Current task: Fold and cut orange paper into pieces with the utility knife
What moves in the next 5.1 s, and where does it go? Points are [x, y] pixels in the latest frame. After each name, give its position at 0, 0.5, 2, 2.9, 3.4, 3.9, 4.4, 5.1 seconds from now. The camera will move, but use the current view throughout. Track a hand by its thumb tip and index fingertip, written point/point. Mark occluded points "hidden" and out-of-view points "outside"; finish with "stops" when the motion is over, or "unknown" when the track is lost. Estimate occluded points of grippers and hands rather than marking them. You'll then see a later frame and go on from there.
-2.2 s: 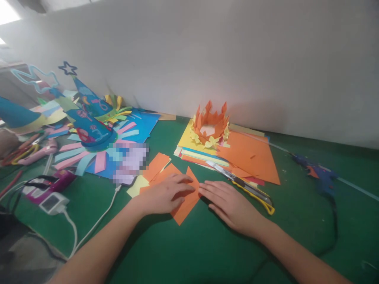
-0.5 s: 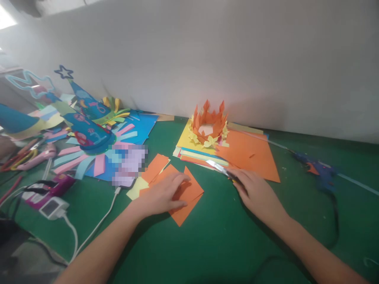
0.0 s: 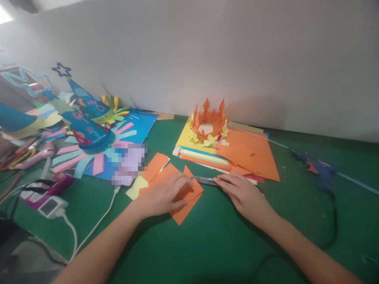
yellow utility knife: [228, 185] [228, 187] [228, 192] [225, 193] [219, 196] [218, 200] [215, 202] [208, 206]
left hand: [184, 201]/[193, 191] [183, 194]/[190, 193] [179, 192]/[192, 189] stops
right hand: [228, 187]/[214, 180] [231, 189]/[211, 187] [232, 193]/[210, 193] [226, 196]/[205, 196] [221, 199]/[200, 199] [218, 204]/[197, 202] [214, 206]/[193, 204] [211, 212]/[191, 212]

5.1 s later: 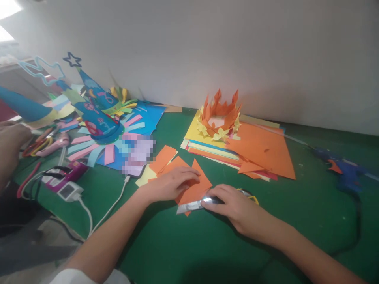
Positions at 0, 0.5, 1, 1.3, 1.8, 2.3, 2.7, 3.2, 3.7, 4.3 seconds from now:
yellow utility knife: [218, 200] [241, 173] [251, 177] stops
folded orange paper triangle: [198, 182] [199, 182] [202, 184] [191, 179] [204, 161] [250, 155] stops
rectangular orange paper sheet: [185, 202] [185, 202] [185, 202] [185, 202] [185, 202] [189, 187] [194, 188] [194, 191] [202, 186] [208, 187]
orange paper offcut strip: hidden hidden hidden [176, 165] [169, 153] [165, 152] [165, 157] stops
left hand: [189, 184]/[201, 184] [196, 196]/[197, 174] [194, 195]/[206, 179] [182, 177]/[185, 164] [165, 157]/[168, 156] [186, 175]/[184, 158] [192, 178]/[190, 165] [194, 187]/[197, 169] [193, 174]/[191, 173] [196, 170]/[187, 183]
right hand: [220, 206]/[200, 205] [243, 179]/[232, 170] [220, 190]/[205, 174] [213, 176]/[192, 166] [225, 161]/[218, 163] [260, 152]/[255, 146] [220, 179]/[213, 172] [196, 214]/[187, 188] [212, 184]/[214, 168] [224, 176]/[225, 171]

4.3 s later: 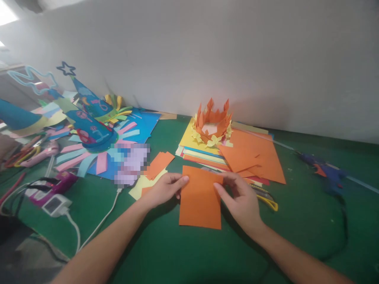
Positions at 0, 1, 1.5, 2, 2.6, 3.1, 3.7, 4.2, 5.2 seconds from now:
rectangular orange paper sheet: [201, 197] [204, 207] [207, 203] [209, 202] [210, 201] [204, 201] [197, 200] stops
left hand: [190, 178]/[182, 191] [198, 190]/[200, 195] [201, 193]/[192, 182] [201, 194]/[194, 187] [202, 194]/[192, 188] [196, 194]/[199, 184] [192, 193]/[195, 182] [190, 198]/[195, 188] [189, 207]/[193, 179]
right hand: [218, 183]/[218, 177] [201, 200]/[198, 185] [202, 192]/[207, 175] [204, 191]/[204, 175] [206, 189]/[208, 174] [201, 197]/[200, 174] [201, 199]/[191, 195] [201, 200]/[190, 197] [201, 202]/[191, 199]

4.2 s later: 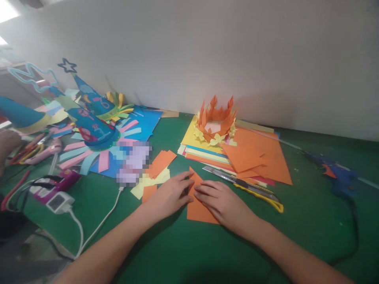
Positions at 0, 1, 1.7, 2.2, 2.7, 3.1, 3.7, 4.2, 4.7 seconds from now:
left hand: [192, 198]/[197, 188] [191, 207]/[195, 179] [192, 195]/[194, 180] [193, 191]/[193, 180] [194, 195]/[194, 176] [193, 196]/[193, 171] [192, 197]/[193, 173] [191, 196]/[194, 170] [196, 182]/[198, 180]
right hand: [203, 200]/[192, 197] [203, 203]/[193, 199] [203, 203]/[189, 197] [203, 206]/[193, 200] [203, 210]/[193, 199] [203, 186]/[199, 189] [242, 217]/[229, 223] [223, 202]/[222, 210] [215, 200]/[208, 195]

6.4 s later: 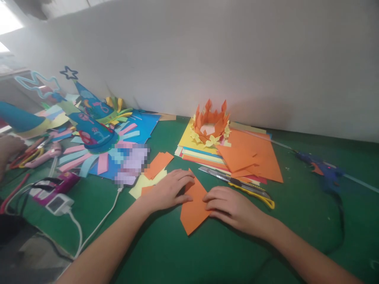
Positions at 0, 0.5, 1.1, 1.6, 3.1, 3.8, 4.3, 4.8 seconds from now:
rectangular orange paper sheet: [194, 205] [191, 195] stops
left hand: [194, 198]/[195, 187] [188, 185]/[192, 191] [190, 192]/[196, 191] [192, 197]/[195, 187] [188, 188]/[198, 188] [186, 195]/[198, 191] [186, 195]/[198, 192] [190, 206]/[200, 191]
right hand: [211, 212]/[206, 212] [200, 191]/[201, 195] [203, 191]/[199, 180] [202, 187]/[198, 188] [201, 210]/[188, 202] [209, 207]/[199, 198] [207, 208]/[201, 202] [206, 210]/[196, 200]

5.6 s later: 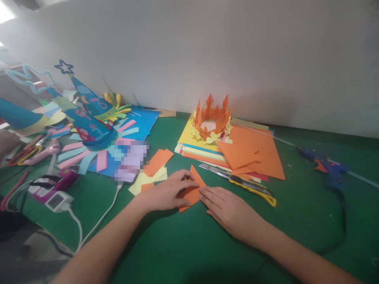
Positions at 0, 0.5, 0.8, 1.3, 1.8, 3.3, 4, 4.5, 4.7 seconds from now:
yellow utility knife: [239, 181] [239, 181] [239, 181] [239, 181] [235, 180] [237, 187] [240, 192] [237, 195] [236, 198]
left hand: [190, 204]/[202, 188] [188, 206]/[201, 187] [187, 207]/[201, 188] [183, 216]/[201, 187] [195, 208]/[201, 184] [190, 192]/[198, 188] [189, 191]/[200, 188] [187, 188]/[199, 187] [187, 188]/[199, 187]
right hand: [208, 209]/[198, 197] [199, 218]/[196, 211] [215, 203]/[210, 198] [191, 224]/[189, 219] [237, 182]/[225, 173] [240, 188]/[216, 188] [245, 194]/[218, 193] [242, 198]/[218, 197] [242, 199]/[216, 198]

